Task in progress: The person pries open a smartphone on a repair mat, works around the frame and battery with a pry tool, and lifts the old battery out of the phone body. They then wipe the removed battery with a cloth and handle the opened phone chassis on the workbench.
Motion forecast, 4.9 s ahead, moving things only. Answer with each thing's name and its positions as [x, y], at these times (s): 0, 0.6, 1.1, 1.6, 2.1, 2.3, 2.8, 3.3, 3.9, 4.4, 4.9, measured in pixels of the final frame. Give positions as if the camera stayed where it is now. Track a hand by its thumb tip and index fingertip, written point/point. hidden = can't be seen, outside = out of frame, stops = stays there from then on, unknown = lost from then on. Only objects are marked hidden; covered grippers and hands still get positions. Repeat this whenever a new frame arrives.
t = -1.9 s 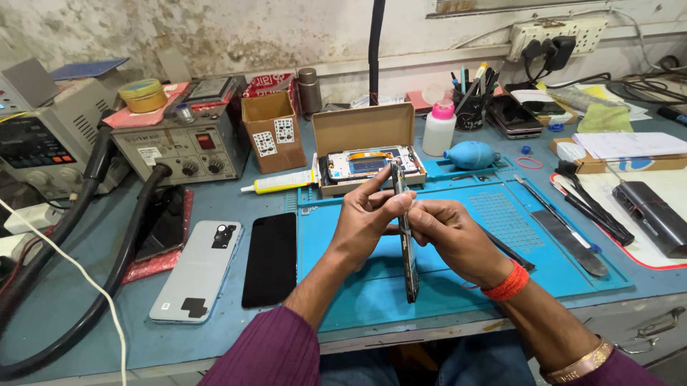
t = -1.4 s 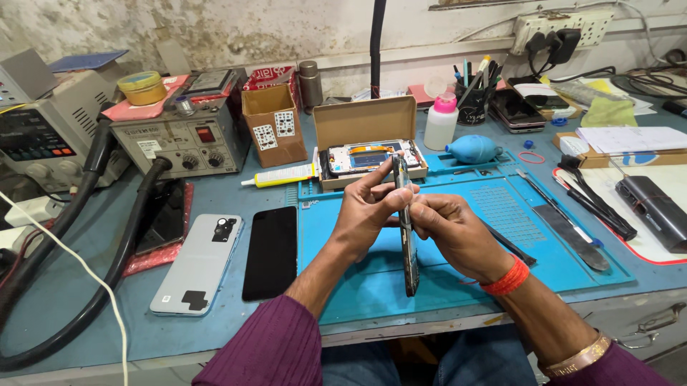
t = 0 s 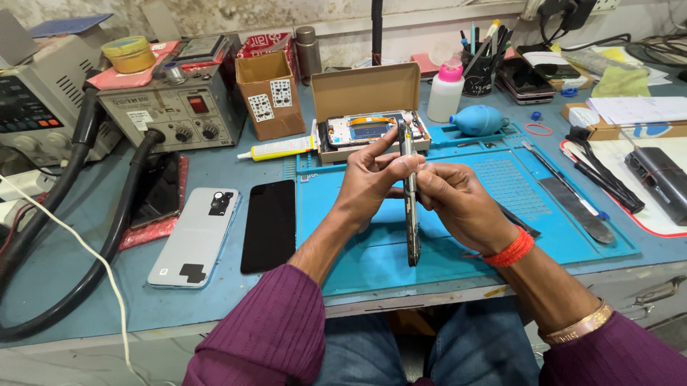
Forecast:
left hand: [411, 159]/[397, 124] [409, 159]/[400, 123] [410, 158]/[401, 123] [409, 156]/[400, 123] [410, 155]/[404, 122] [410, 155]/[404, 122] [410, 154]/[403, 121] [409, 154]/[405, 119] [409, 152]/[406, 119] [409, 151]/[408, 119] [411, 150]/[414, 120]

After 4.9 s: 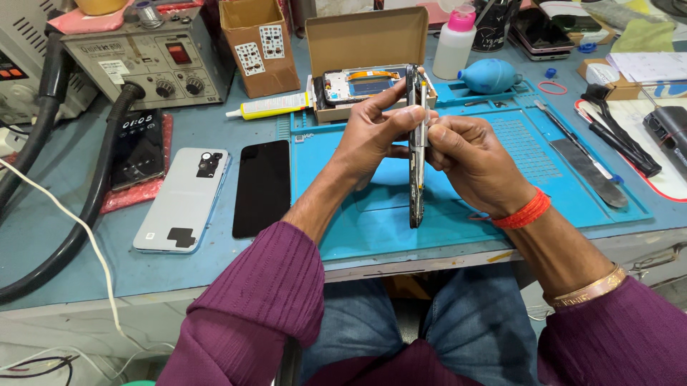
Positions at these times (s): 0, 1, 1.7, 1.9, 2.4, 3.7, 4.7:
opened smartphone chassis: [415, 149] [415, 148] [415, 149] [414, 148] [412, 148] [405, 144] [378, 130]
silver phone battery with yellow edges: [422, 136] [424, 135] [424, 136] [424, 136] [425, 136] [434, 131] [435, 120]
left hand: [416, 111]/[420, 77] [416, 111]/[423, 80] [416, 110]/[425, 80] [416, 111]/[423, 79] [414, 110]/[423, 78] [399, 103]/[416, 92] [357, 81]/[391, 54]
right hand: [440, 128]/[441, 156] [440, 129]/[442, 157] [441, 129]/[444, 159] [441, 130]/[442, 158] [441, 128]/[444, 158] [456, 121]/[458, 146] [484, 97]/[437, 112]

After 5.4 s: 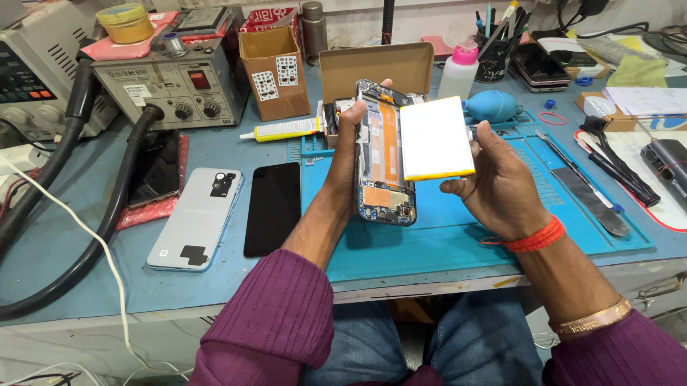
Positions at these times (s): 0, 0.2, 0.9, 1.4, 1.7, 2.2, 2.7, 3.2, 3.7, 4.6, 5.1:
opened smartphone chassis: [384, 153] [379, 149] [390, 187] [403, 203] [405, 207] [405, 207] [405, 207] [405, 207] [405, 207] hidden hidden
silver phone battery with yellow edges: [436, 138] [434, 138] [437, 137] [437, 138] [436, 138] [431, 144] [420, 144] [393, 140] [409, 160] hidden hidden
yellow-green cleaning cloth: [639, 72] [639, 72] [639, 72] [639, 72] [639, 72] [639, 72] [639, 72] [639, 72] [639, 72] [604, 92] [620, 78]
left hand: [360, 104]/[391, 84] [349, 105]/[381, 87] [382, 124]/[418, 148] [401, 147]/[403, 155] [385, 126]/[393, 140] [410, 146]/[415, 134] [400, 139]/[405, 129] [379, 134]/[381, 127] [394, 147]/[404, 144] unknown
right hand: [487, 124]/[449, 133] [489, 124]/[454, 135] [493, 123]/[455, 134] [491, 123]/[453, 128] [490, 127]/[455, 134] [486, 131]/[471, 144] [472, 128]/[448, 154] [501, 146]/[492, 157] [494, 179]/[490, 187] [589, 98]/[614, 89] [612, 67]/[621, 73]

